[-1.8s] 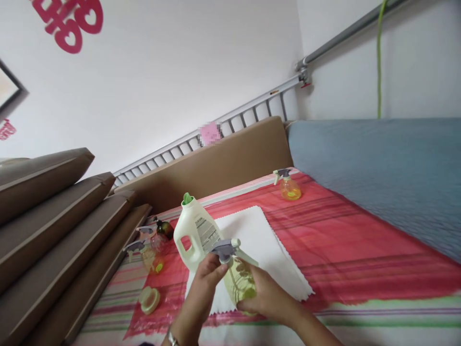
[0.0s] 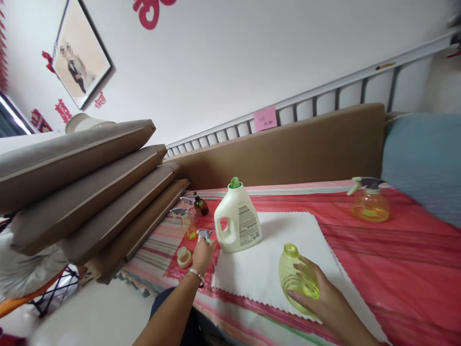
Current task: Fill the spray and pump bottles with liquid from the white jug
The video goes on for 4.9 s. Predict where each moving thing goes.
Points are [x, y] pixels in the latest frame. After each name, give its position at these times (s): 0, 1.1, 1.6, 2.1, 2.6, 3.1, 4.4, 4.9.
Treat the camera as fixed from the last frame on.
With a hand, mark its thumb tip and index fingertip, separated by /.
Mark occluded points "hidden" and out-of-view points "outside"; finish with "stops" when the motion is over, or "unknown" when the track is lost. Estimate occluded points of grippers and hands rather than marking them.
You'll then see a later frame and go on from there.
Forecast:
white detergent jug: [238, 219] [239, 219] [240, 251] [247, 251] [249, 252] [250, 251] [251, 254] [255, 250]
yellow translucent spray bottle: [299, 280] [314, 276] [331, 273] [337, 223] [329, 218] [325, 213] [306, 211] [309, 212]
grey and green spray head: [205, 235] hidden hidden [203, 244] stops
left hand: [217, 240]/[211, 242] [225, 213]/[224, 207] [222, 235]/[228, 227] [231, 231]/[238, 226] [230, 235]/[240, 229] [232, 234]/[241, 229] [235, 235]/[242, 230] [236, 236]/[241, 231]
right hand: [293, 285]/[298, 258] [308, 282]/[315, 256] [321, 276]/[331, 252] [338, 238]/[336, 204] [357, 228]/[318, 198] [361, 216]/[313, 195] [325, 205]/[291, 201] [325, 190]/[295, 199]

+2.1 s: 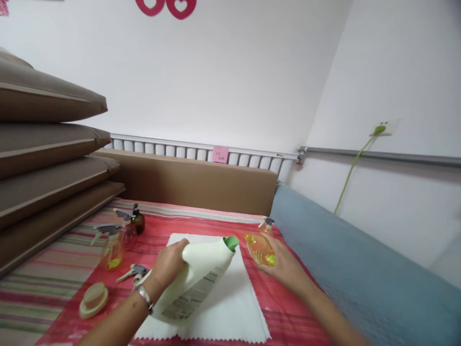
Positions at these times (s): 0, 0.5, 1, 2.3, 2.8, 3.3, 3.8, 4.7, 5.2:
white detergent jug: [193, 279] [194, 279] [195, 278] [196, 282] [199, 278] [198, 280] [177, 283] [196, 237] [196, 236]
yellow translucent spray bottle: [261, 250] [257, 246] [256, 242] [248, 240] [248, 241] [251, 241] [247, 265] [240, 276] [234, 284]
left hand: [181, 256]/[188, 251] [179, 261]/[190, 254] [181, 260]/[191, 254] [185, 262]/[193, 256] [186, 263]/[191, 257] [186, 264]/[192, 258] [157, 268]/[162, 264] [173, 236]/[171, 231] [146, 265]/[142, 266]
right hand: [261, 261]/[261, 235] [271, 254]/[254, 230] [273, 246]/[252, 228] [260, 237]/[239, 230] [260, 226]/[240, 229] [263, 235]/[243, 231] [241, 268]/[248, 254] [237, 280]/[241, 262] [230, 288]/[235, 268]

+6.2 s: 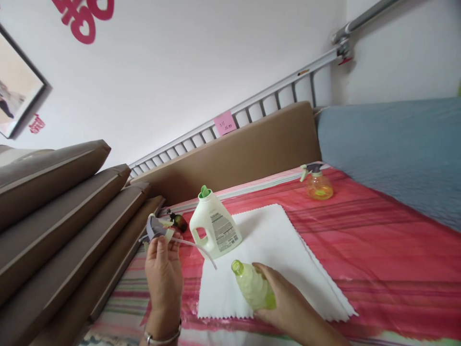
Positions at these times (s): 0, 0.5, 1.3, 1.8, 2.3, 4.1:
yellow translucent spray bottle: [254, 287] [252, 288] [255, 280] [254, 285] [258, 295] [237, 282]
grey and green spray head: [157, 229] [181, 228] [223, 248] [224, 248] [224, 244] [195, 230]
left hand: [163, 235]/[166, 235] [190, 237]/[190, 235] [227, 257]/[227, 247] [228, 258]/[229, 249] [230, 257]/[231, 249] [198, 241]/[209, 242]
right hand: [264, 307]/[253, 266] [262, 311]/[251, 264] [258, 308]/[253, 259] [260, 313]/[252, 263] [257, 320]/[248, 267] [258, 273]/[236, 277]

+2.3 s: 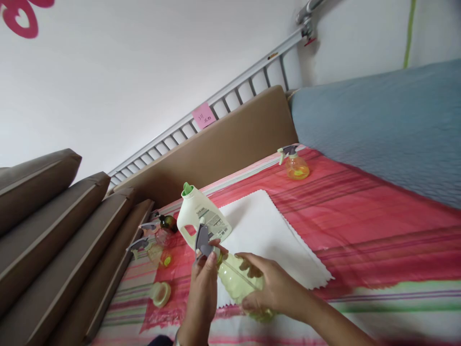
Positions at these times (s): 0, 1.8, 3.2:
yellow translucent spray bottle: [243, 284] [222, 275] [225, 273]
grey and green spray head: [205, 240] [173, 233] [179, 237]
left hand: [213, 252]/[216, 243] [178, 243]/[192, 241] [187, 243]/[200, 243]
right hand: [244, 307]/[235, 257] [242, 263]/[224, 270] [242, 267]/[233, 256]

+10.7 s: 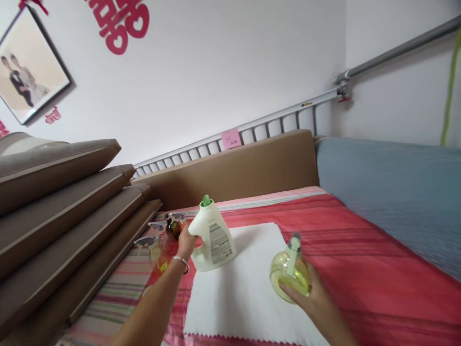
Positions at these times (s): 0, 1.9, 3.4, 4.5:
yellow translucent spray bottle: [290, 278] [253, 313] [254, 303] [248, 309]
grey and green spray head: [295, 246] [222, 287] [211, 267] [155, 284]
right hand: [285, 278]/[294, 257] [274, 305]/[239, 281] [271, 325]/[265, 277] [266, 298]/[249, 284]

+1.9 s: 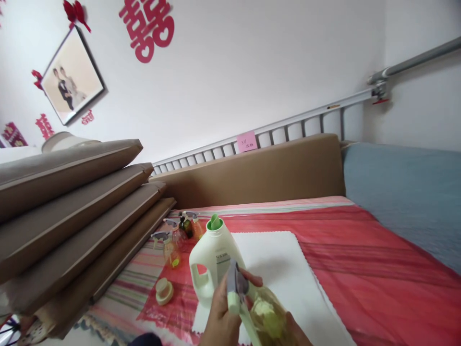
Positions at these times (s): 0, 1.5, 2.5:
yellow translucent spray bottle: [268, 317] [270, 307] [261, 314]
grey and green spray head: [236, 286] [227, 265] [176, 272]
left hand: [251, 292]/[254, 281] [241, 270]/[236, 259] [204, 247]/[199, 250]
right hand: [291, 313]/[253, 284] [288, 332]/[282, 284] [282, 306]/[262, 289]

